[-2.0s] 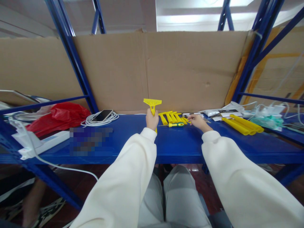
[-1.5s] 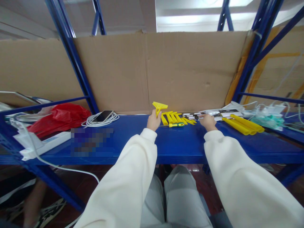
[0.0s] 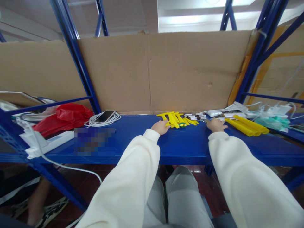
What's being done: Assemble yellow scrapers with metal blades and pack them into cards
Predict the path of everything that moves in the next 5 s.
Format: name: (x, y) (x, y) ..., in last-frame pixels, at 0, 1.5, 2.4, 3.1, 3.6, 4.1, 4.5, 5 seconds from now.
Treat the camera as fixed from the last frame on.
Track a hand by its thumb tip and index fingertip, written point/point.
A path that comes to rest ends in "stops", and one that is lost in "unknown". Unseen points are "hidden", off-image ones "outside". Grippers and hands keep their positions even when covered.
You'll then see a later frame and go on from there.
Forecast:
metal scraper blade: hidden (203, 106) (176, 118) (176, 119) (177, 120) (179, 126) (180, 124) (181, 123)
right hand: (209, 123)/(210, 120) (206, 107)/(204, 108) (176, 122)/(180, 123) (175, 123)/(180, 124) (176, 123)/(179, 124) (174, 122)/(180, 124) (176, 119)/(180, 121) (176, 120)/(180, 122)

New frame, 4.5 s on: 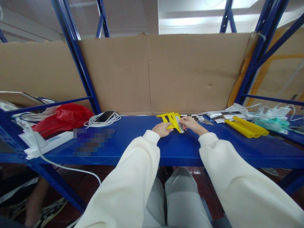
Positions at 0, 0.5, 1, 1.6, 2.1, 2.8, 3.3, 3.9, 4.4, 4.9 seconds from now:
metal scraper blade: (180, 125) (180, 124) (179, 122) (176, 121) stops
left hand: (172, 130)/(172, 125) (172, 129)/(172, 124) (168, 128)/(178, 123) (167, 127)/(176, 121) (168, 126)/(175, 122) (168, 127)/(175, 123) (168, 125)/(175, 121) stops
right hand: (175, 120)/(180, 123) (176, 121)/(180, 123) (175, 120)/(180, 122) (174, 125)/(178, 125) (174, 125)/(178, 126) (174, 126)/(179, 126) (174, 123)/(178, 125) (174, 125)/(179, 126) (174, 123)/(179, 126) (188, 117)/(186, 118)

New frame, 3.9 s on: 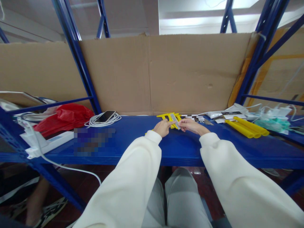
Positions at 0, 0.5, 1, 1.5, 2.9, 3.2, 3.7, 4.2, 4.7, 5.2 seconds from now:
right hand: (175, 125)/(179, 126) (174, 123)/(179, 126) (188, 117)/(187, 118) (194, 123)/(193, 123) (192, 118)/(191, 119) (192, 112)/(191, 114) (184, 110)/(187, 113) (181, 114)/(181, 115) (184, 117)/(181, 116) (178, 117)/(183, 119)

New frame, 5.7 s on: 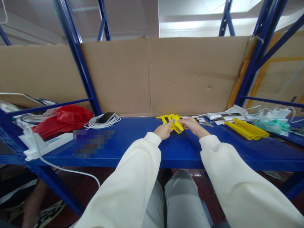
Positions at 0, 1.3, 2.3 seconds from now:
left hand: (171, 131)/(174, 119) (172, 129)/(177, 125) (172, 131)/(176, 127)

